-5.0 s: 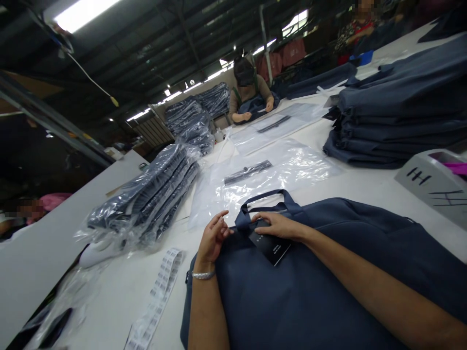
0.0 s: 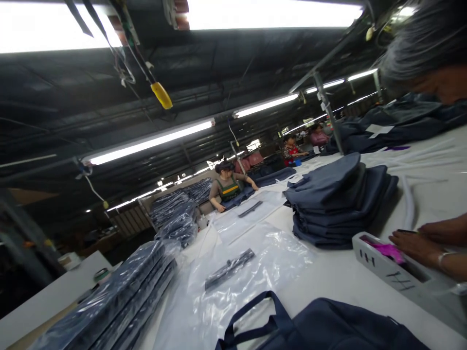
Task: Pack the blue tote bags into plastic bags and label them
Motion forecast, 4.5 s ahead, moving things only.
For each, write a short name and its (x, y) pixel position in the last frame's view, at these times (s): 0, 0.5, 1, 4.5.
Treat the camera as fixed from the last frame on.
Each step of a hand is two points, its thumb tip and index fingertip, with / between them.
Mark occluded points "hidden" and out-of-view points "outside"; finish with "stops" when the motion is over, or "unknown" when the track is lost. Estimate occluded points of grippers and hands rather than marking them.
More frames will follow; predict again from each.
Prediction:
blue tote bag: (332, 331) (332, 331) (332, 331) outside

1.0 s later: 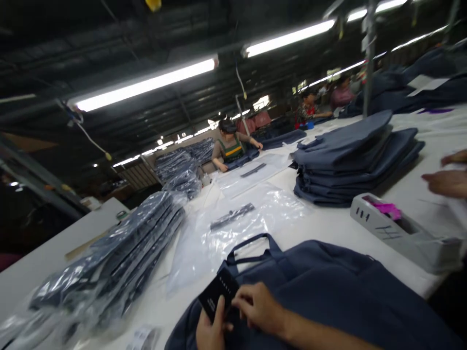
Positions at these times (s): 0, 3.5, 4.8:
blue tote bag: (314, 301) (293, 321) (317, 345)
black hang tag: (219, 295) hidden (252, 319)
right hand: (233, 298)/(235, 305) (218, 267)/(221, 268) (223, 243)/(226, 245)

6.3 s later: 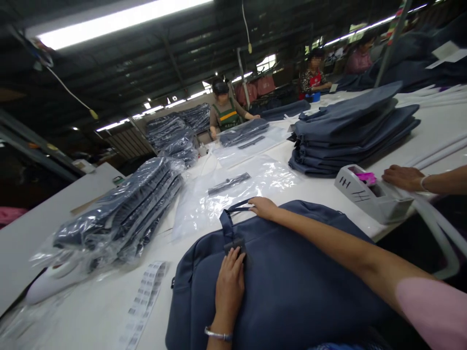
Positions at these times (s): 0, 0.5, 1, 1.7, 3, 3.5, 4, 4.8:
blue tote bag: (277, 272) (275, 270) (281, 272) (281, 274) (271, 254) (210, 215) (236, 232) (254, 246)
left hand: (240, 266)/(246, 253) (240, 267)/(246, 254) (247, 263)/(252, 254) (265, 273)/(263, 255) (260, 242)/(258, 231) unknown
right hand: (252, 210)/(250, 207) (254, 226)/(243, 221) (284, 295)/(270, 281) (312, 308)/(292, 298) (291, 272)/(280, 259) (221, 265)/(223, 261) unknown

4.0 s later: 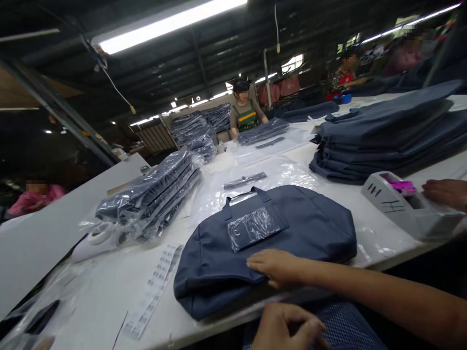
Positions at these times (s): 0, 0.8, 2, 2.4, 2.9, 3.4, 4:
blue tote bag: (253, 221) (269, 244) (294, 223) (291, 225) (288, 227) stops
left hand: (309, 303)/(317, 309) (274, 279)/(268, 262) (237, 198)/(240, 194) (249, 203)/(247, 195) (250, 206)/(251, 191) (245, 194)/(249, 191) (249, 197)/(246, 195)

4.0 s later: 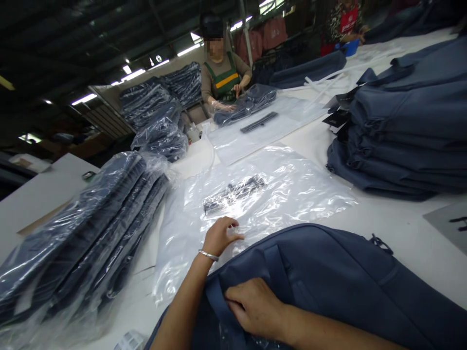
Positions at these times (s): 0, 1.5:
blue tote bag: (310, 292) (299, 301)
clear plastic bag: (244, 204) (234, 212)
left hand: (242, 232)/(237, 225) (199, 247)/(206, 241)
right hand: (232, 304)/(234, 310) (278, 205)/(272, 204)

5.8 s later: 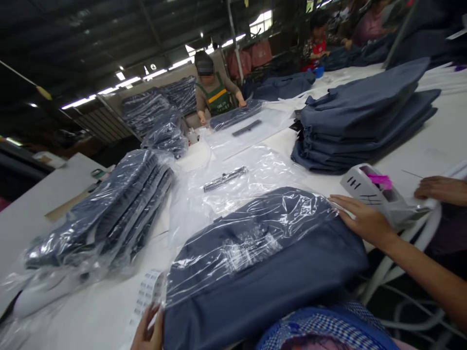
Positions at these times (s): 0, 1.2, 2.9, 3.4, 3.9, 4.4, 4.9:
blue tote bag: (263, 267) (258, 263) (226, 208) (229, 210) (231, 212) (234, 214) (228, 231)
clear plastic bag: (244, 214) (250, 223) (261, 184) (266, 187) (266, 185) (249, 190) (240, 220)
left hand: (162, 309)/(157, 303) (279, 285)/(272, 264) (212, 226)/(202, 219) unknown
right hand: (337, 211)/(327, 201) (327, 289)/(318, 307) (264, 179)/(262, 178) (270, 176)/(266, 173) (281, 176)/(277, 181) (290, 173)/(284, 175) (318, 241)/(310, 231)

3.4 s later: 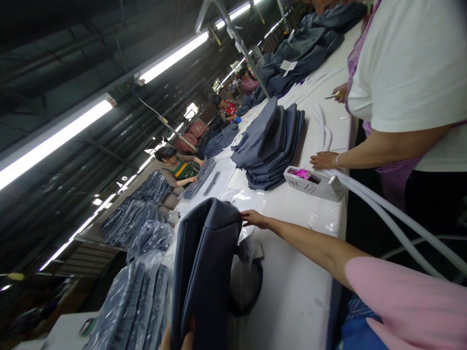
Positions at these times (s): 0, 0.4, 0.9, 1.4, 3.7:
blue tote bag: (218, 278) (221, 278) (225, 278) (231, 299) (237, 303)
clear plastic bag: (242, 228) (241, 228) (225, 245) (229, 283) (243, 296)
right hand: (239, 218)/(236, 218) (246, 213)/(247, 218) (246, 210)/(246, 211) (294, 255)/(286, 249) (268, 298)/(263, 308)

